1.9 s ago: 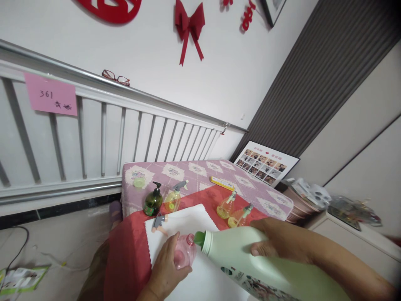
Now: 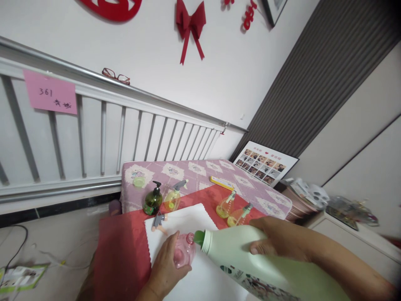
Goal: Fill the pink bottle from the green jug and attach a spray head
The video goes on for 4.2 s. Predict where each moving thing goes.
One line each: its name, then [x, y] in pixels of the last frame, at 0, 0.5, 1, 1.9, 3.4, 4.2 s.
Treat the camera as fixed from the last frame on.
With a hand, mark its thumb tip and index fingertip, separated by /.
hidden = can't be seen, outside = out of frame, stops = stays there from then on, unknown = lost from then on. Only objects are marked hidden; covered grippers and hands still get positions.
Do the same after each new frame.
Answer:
right hand: [250, 249]/[252, 243] [249, 250]/[253, 244] [249, 248]/[250, 241] [251, 249]/[252, 243] [250, 249]/[250, 242] [245, 235]/[249, 229]

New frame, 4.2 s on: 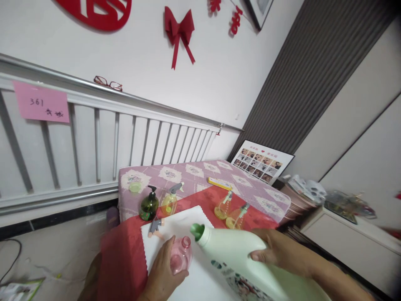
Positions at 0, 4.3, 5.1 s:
pale green detergent jug: [249, 264] [220, 228] [220, 228]
gray trigger spray head: [155, 226] [252, 233] [193, 227]
left hand: [179, 272]/[172, 238] [183, 262]/[176, 256] [180, 274]/[172, 239]
right hand: [239, 236]/[243, 229] [243, 236]/[237, 225] [189, 236]/[186, 227]

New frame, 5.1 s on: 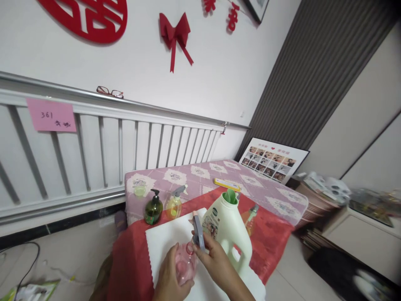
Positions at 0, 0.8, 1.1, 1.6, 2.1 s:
gray trigger spray head: [198, 232] [195, 232] [195, 235] [195, 241] [193, 242]
left hand: [186, 281]/[177, 244] [184, 284]/[176, 247] [182, 285]/[176, 248] [184, 282]/[175, 249] [184, 260]/[176, 241]
right hand: [192, 241]/[188, 232] [191, 241]/[190, 245] [189, 247]/[185, 245] [189, 253]/[187, 249] [188, 255]/[189, 249]

